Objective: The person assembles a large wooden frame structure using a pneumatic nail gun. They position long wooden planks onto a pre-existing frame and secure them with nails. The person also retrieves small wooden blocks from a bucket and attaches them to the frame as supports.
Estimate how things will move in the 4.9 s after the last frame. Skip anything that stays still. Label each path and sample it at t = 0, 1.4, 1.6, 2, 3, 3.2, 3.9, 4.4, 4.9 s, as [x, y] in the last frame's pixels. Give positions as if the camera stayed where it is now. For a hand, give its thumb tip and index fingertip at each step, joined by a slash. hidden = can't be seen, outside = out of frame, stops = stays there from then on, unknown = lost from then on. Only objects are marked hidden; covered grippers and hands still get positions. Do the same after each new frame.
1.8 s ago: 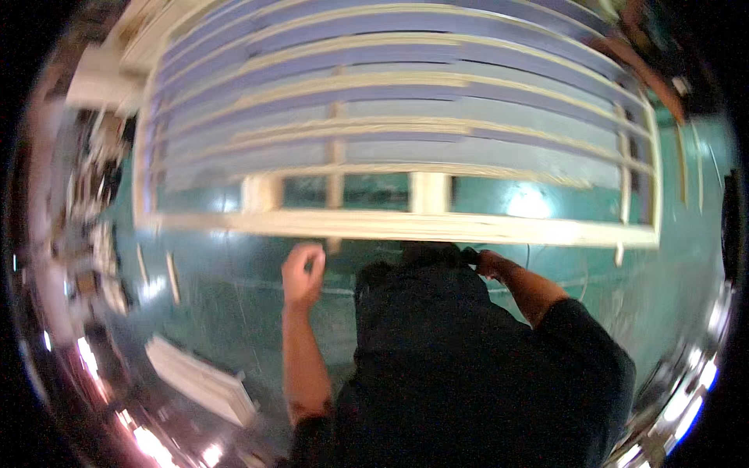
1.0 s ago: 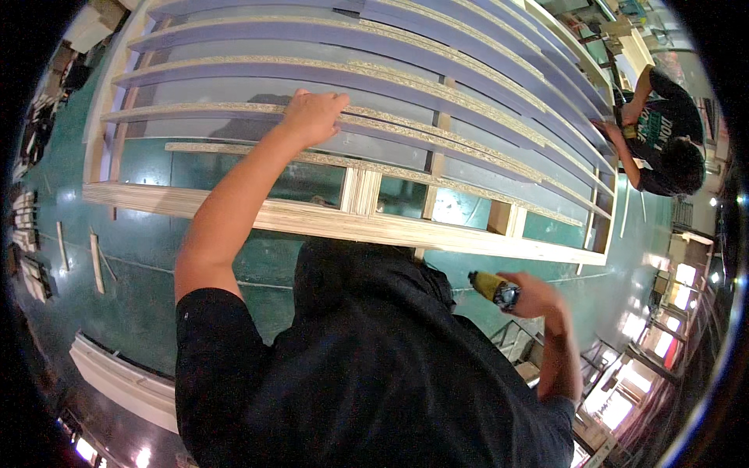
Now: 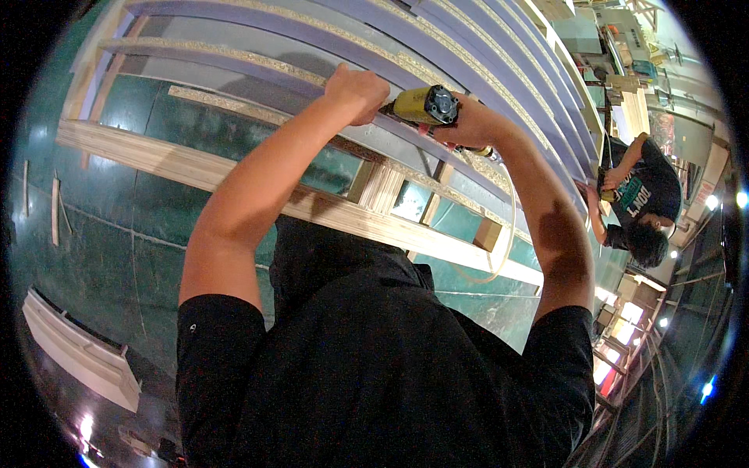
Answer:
yellow and black pneumatic nail gun: [424, 106] [544, 195] [538, 198] [532, 196] [551, 161] [545, 156] [546, 156] [548, 159] [527, 120]
left hand: [360, 108]/[368, 104] [494, 175]/[504, 160] [493, 169]/[496, 165] [487, 173]/[494, 165] [510, 150]/[523, 133] [501, 140]/[503, 134] [504, 139]/[504, 137] [505, 138]/[504, 137] [417, 75]/[434, 57]
right hand: [427, 135]/[425, 119] [547, 216]/[543, 200] [541, 217]/[539, 197] [537, 214]/[533, 191] [556, 181]/[549, 166] [550, 177]/[544, 161] [550, 177]/[544, 163] [550, 178]/[548, 171] [525, 138]/[523, 124]

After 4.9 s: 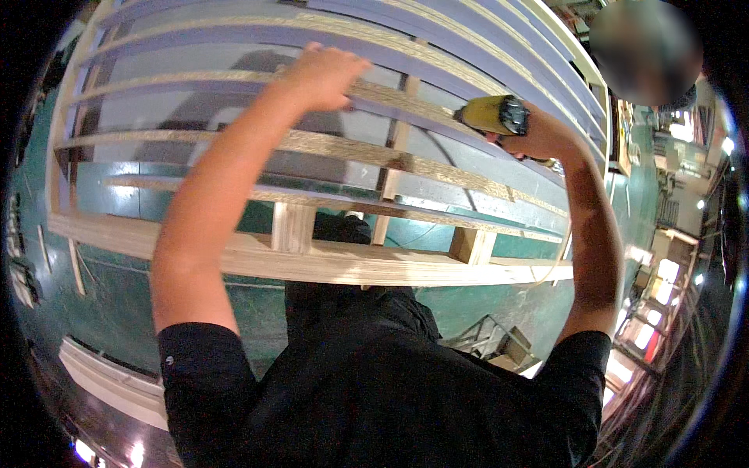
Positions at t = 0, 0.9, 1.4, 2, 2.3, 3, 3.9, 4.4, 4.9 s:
yellow and black pneumatic nail gun: [494, 116] [322, 56] [353, 9] outside outside outside outside outside outside
left hand: [351, 101]/[364, 73] [289, 91]/[296, 73] [306, 36]/[298, 14] [305, 44]/[306, 27] [304, 43]/[306, 25] [319, 0]/outside [319, 8]/outside outside outside
right hand: [495, 140]/[492, 122] [335, 85]/[334, 63] [361, 40]/[364, 27] [351, 24]/[346, 16] [346, 27]/[348, 18] outside outside outside outside

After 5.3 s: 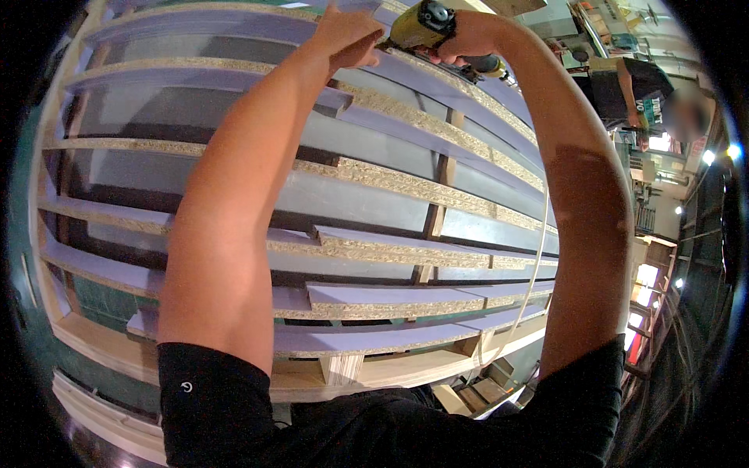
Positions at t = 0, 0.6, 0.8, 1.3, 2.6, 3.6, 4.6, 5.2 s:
yellow and black pneumatic nail gun: [423, 27] [558, 199] [558, 223] [540, 216] [548, 203] [556, 167] [559, 127] [577, 255]
left hand: [372, 59]/[373, 39] [403, 56]/[404, 33] [467, 186]/[477, 161] [498, 207]/[508, 188] [502, 206]/[503, 195] [508, 168]/[508, 153] [511, 122]/[512, 118] [535, 164]/[533, 156]
right hand: [435, 61]/[433, 54] [561, 220]/[560, 206] [560, 241]/[561, 227] [545, 232]/[543, 216] [550, 223]/[547, 209] [560, 189]/[554, 178] [559, 150]/[559, 142] [571, 271]/[571, 261]

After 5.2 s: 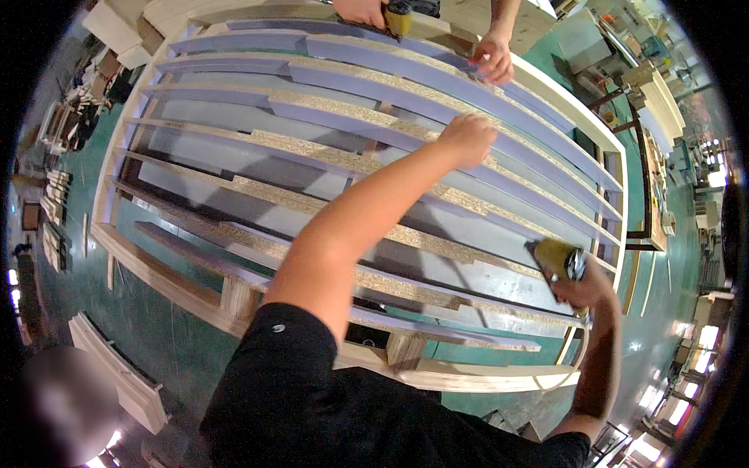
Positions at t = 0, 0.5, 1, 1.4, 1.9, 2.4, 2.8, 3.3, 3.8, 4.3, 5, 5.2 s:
yellow and black pneumatic nail gun: [561, 260] outside outside outside outside outside hidden hidden hidden hidden hidden hidden
bundle of long plywood planks: hidden hidden hidden hidden hidden hidden [116, 369] [116, 369] [116, 369] [116, 369] [136, 370] [136, 370]
left hand: [484, 149]/[483, 142] [382, 352]/[391, 340] [355, 362]/[373, 348] [344, 333]/[368, 320] [312, 348]/[327, 335] [246, 385]/[248, 376] [194, 378]/[192, 379] [155, 389]/[156, 386] [163, 418]/[165, 417] [151, 415]/[154, 411] [146, 406]/[150, 405] [145, 409]/[149, 407]
right hand: [550, 283]/[554, 270] [454, 435]/[462, 413] [327, 453]/[328, 452] outside outside outside [297, 422]/[308, 421] [214, 343]/[214, 338] [114, 321]/[115, 318] [146, 409]/[147, 403] [145, 407]/[145, 400] [141, 407]/[143, 399]

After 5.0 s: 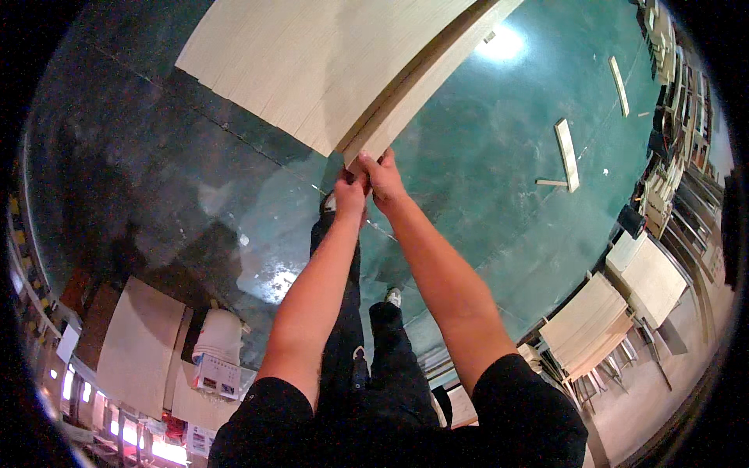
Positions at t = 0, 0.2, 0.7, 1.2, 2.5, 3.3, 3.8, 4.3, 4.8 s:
bundle of long plywood planks: [439, 68] [439, 71] [433, 69] [460, 54] [448, 26] [379, 99] [540, 209] [534, 325] [494, 381]
left hand: [366, 166]/[358, 158] [359, 159]/[350, 145] [363, 163]/[355, 149] [369, 186]/[363, 169] outside/[515, 10] [551, 86]/[512, 88] [605, 416]/[608, 380] [547, 440]/[548, 425] [498, 454]/[504, 444]
right hand: [364, 151]/[377, 143] [372, 140]/[387, 134] [371, 133]/[390, 128] [393, 148]/[385, 138] [263, 395]/[284, 350] [266, 446]/[301, 415] [350, 437]/[377, 420] [398, 443]/[415, 439] [395, 452]/[407, 452]

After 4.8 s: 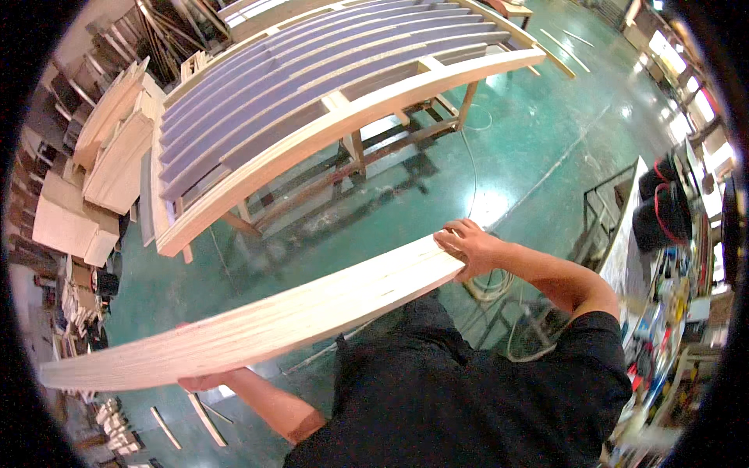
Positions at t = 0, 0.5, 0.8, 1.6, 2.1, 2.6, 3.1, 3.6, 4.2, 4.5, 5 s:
bundle of long plywood planks: [240, 337] [311, 170] [347, 135] [420, 80] [432, 86] [447, 93] [440, 109] [415, 127] [412, 124] [410, 125] [436, 127]
left hand: [179, 374]/[171, 338] [284, 195]/[270, 164] [324, 146]/[312, 126] [405, 92]/[391, 74] [409, 116]/[397, 106] [387, 129]/[379, 138] [398, 146]/[396, 150] [423, 122]/[419, 123] [414, 127]/[410, 130] [414, 126]/[410, 129] [444, 118]/[437, 123]
right hand: [461, 278]/[438, 235] [531, 130]/[509, 96] [541, 100]/[518, 71] [557, 66]/[537, 45] [560, 68]/[536, 44] [526, 91]/[509, 68] [516, 83]/[504, 72] [540, 88]/[523, 66] [534, 90]/[518, 67] [533, 89]/[517, 66] [547, 85]/[540, 70]

